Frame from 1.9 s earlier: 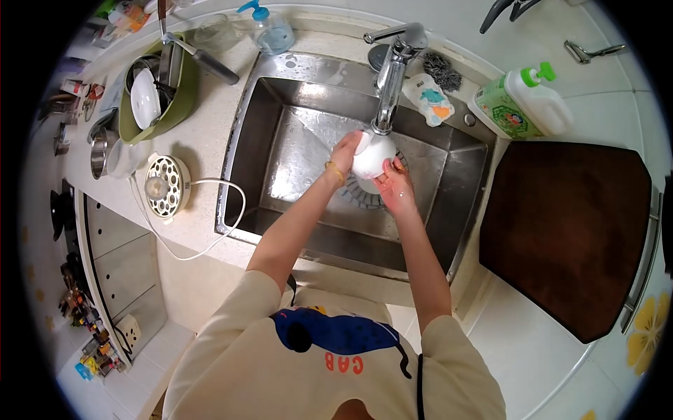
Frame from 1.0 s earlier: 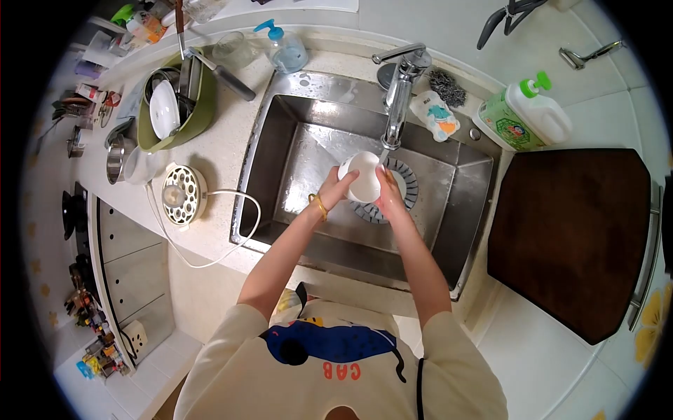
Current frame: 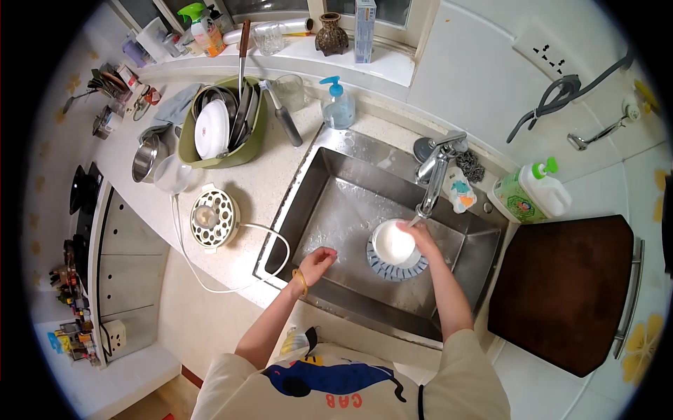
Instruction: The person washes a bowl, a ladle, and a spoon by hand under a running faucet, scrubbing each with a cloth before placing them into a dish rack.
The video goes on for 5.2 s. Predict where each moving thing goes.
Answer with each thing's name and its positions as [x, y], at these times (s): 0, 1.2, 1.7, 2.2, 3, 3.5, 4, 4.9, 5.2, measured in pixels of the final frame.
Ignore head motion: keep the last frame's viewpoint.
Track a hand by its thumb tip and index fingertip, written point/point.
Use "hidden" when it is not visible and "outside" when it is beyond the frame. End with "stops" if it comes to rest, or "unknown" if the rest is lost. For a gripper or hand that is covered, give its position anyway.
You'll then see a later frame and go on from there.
small white bowl: [393, 241] [394, 239] [418, 231] [395, 228] [405, 233] [406, 226] [391, 230] stops
left hand: [333, 257]/[334, 255] [381, 218]/[395, 223] [407, 210]/[424, 218] [384, 214]/[389, 201] [400, 212]/[408, 216] [412, 226]/[400, 207] [386, 235]/[381, 212] [332, 266]/[331, 265] [387, 251]/[384, 244]
right hand: [396, 226]/[394, 225] [406, 228]/[412, 227] [415, 245]/[429, 229] [417, 221]/[395, 218] [418, 234]/[418, 230] [425, 230]/[411, 233] [402, 231]/[406, 222] [394, 217]/[395, 213] [401, 216]/[404, 213]

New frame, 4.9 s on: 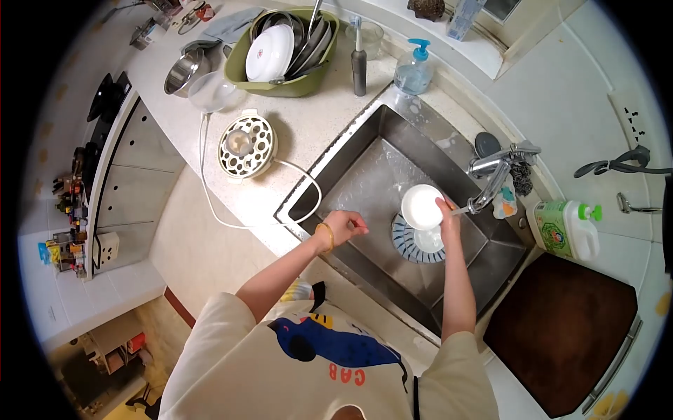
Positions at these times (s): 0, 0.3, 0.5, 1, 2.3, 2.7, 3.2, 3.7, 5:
small white bowl: [423, 207] [429, 209] [441, 210] [439, 209] [436, 221] [427, 217] [405, 236] [362, 223] [280, 48]
large white dish with red mark: [269, 54] [269, 54] [269, 54] [269, 54] [269, 54] [269, 54] [269, 54] [269, 54] [254, 40]
left hand: [364, 231]/[363, 229] [425, 233]/[423, 225] [437, 234]/[436, 226] [421, 201]/[425, 197] [420, 218]/[420, 203] [380, 232]/[379, 219] [345, 246]/[351, 235] [303, 186]/[313, 180] [258, 56]/[258, 52]
right hand: [438, 200]/[438, 196] [446, 201]/[448, 199] [464, 210]/[460, 207] [464, 217]/[454, 206] [454, 225]/[455, 217] [446, 217]/[439, 210] [406, 252]/[410, 227] [364, 227]/[364, 218] [271, 26]/[287, 23]

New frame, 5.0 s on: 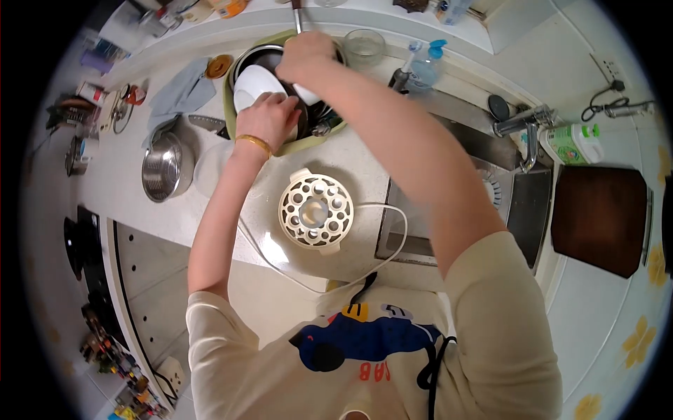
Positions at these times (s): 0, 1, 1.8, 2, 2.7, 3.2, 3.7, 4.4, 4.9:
small white bowl: [307, 91] [328, 82] hidden hidden hidden hidden hidden hidden hidden
white bowl with pink flower pattern: [483, 199] [483, 199] [487, 197] [491, 193] [497, 183] [492, 195] [509, 209] [509, 208] [511, 222]
white sponge cloth with colorful print: [528, 144] [528, 144] [528, 144] [528, 144] [526, 138] [524, 186] [518, 209] [528, 215] [520, 206]
large white dish with red mark: [260, 92] [277, 94] [284, 103] stops
left hand: [296, 111]/[291, 105] [320, 119]/[330, 99] [476, 187]/[470, 180] [496, 178]/[483, 177] [492, 183]/[499, 176] [482, 187]/[492, 177] [505, 200]/[509, 190] [510, 206]/[502, 196] [511, 208]/[512, 199]
right hand: [287, 69]/[298, 59] [478, 212]/[478, 205] [495, 198]/[489, 197] [501, 191]/[495, 190] [526, 150]/[534, 138] [527, 193]/[532, 177] [523, 217]/[526, 207] [526, 218]/[530, 207] [529, 214]/[532, 202]

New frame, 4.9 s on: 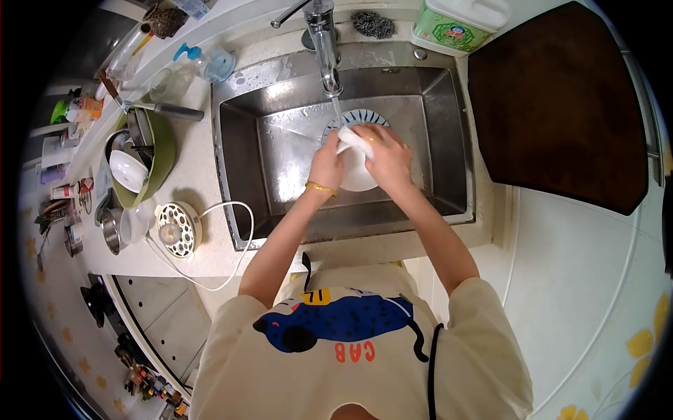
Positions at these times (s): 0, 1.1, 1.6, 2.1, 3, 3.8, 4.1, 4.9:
white bowl with pink flower pattern: [356, 167] [350, 159] [346, 174] [347, 175] [310, 185] [347, 201] [342, 173] [326, 173]
white sponge cloth with colorful print: [355, 142] [348, 172] [361, 176] [347, 201] [350, 173] [337, 170] [353, 182] [354, 161]
left hand: [344, 150]/[342, 138] [335, 149]/[334, 140] [335, 157]/[336, 152] [328, 161]/[330, 151] [312, 173]/[334, 169] [322, 185]/[327, 164] [333, 182]/[312, 163] [333, 173]/[329, 156]
right hand: [369, 147]/[361, 129] [346, 170]/[340, 162] [355, 187]/[351, 182] [335, 198]/[331, 185] [357, 198]/[345, 176] [356, 174]/[344, 157] [345, 180]/[358, 161] [350, 178]/[351, 152]

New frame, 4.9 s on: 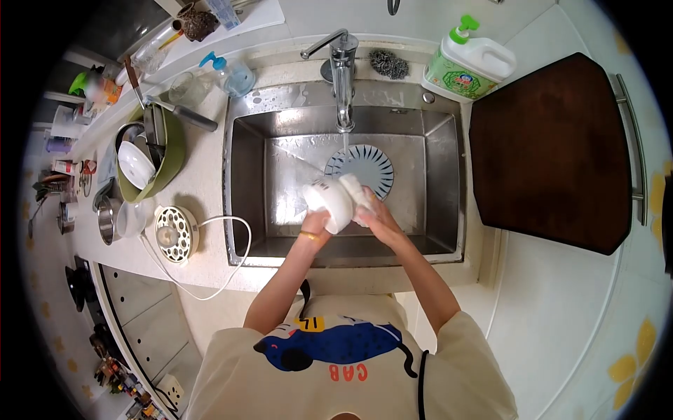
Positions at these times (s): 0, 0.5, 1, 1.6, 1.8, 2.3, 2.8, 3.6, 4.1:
white bowl with pink flower pattern: [329, 203] [322, 196] [341, 198] [353, 196] [359, 186] [334, 197] [366, 160] [342, 163] [341, 166]
white sponge cloth with colorful print: [355, 195] [356, 191] [354, 170] [373, 183] [361, 182] [398, 114] [398, 94] stops
left hand: [334, 204]/[332, 187] [324, 205]/[307, 185] [333, 196]/[338, 182] [343, 188]/[349, 189] [347, 185]/[346, 175] [317, 205]/[319, 181] [349, 164]/[345, 148] [328, 154]/[326, 150] [339, 165]/[340, 167]
right hand: [352, 211]/[354, 186] [332, 212]/[350, 184] [361, 181]/[358, 162] [374, 197]/[378, 175] [357, 195]/[360, 185] [402, 120]/[403, 108] [376, 157]/[382, 152] [351, 155]/[348, 150] [345, 143]/[344, 146]

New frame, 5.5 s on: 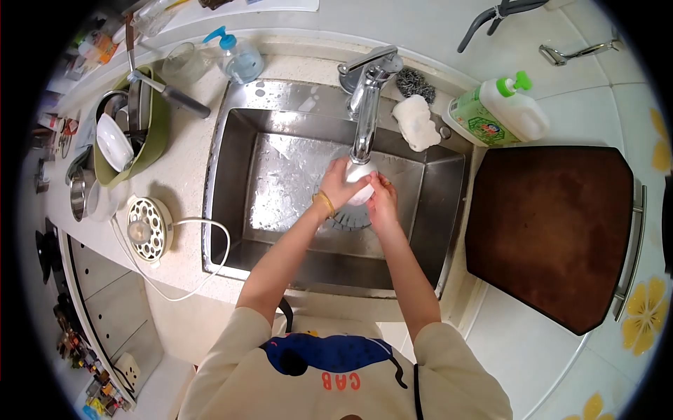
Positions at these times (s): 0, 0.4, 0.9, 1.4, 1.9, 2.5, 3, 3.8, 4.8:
white bowl with pink flower pattern: [360, 182] [348, 178] [344, 177] [348, 175] [347, 183] [338, 178] [336, 176] [341, 178] [336, 175]
left hand: [368, 182]/[350, 161] [350, 185]/[341, 156] [342, 182]/[337, 152] [348, 179]/[338, 153] [355, 181]/[332, 164] [330, 174]/[323, 163] [330, 171]/[319, 163] [317, 167]/[329, 168] [318, 169]/[318, 167]
right hand: [375, 174]/[370, 171] [367, 169]/[359, 167] [364, 168]/[357, 166] [368, 169]/[361, 167] [366, 177]/[361, 174] [357, 176]/[354, 161] [356, 177]/[353, 163] [342, 179]/[353, 159] [349, 174]/[350, 163]

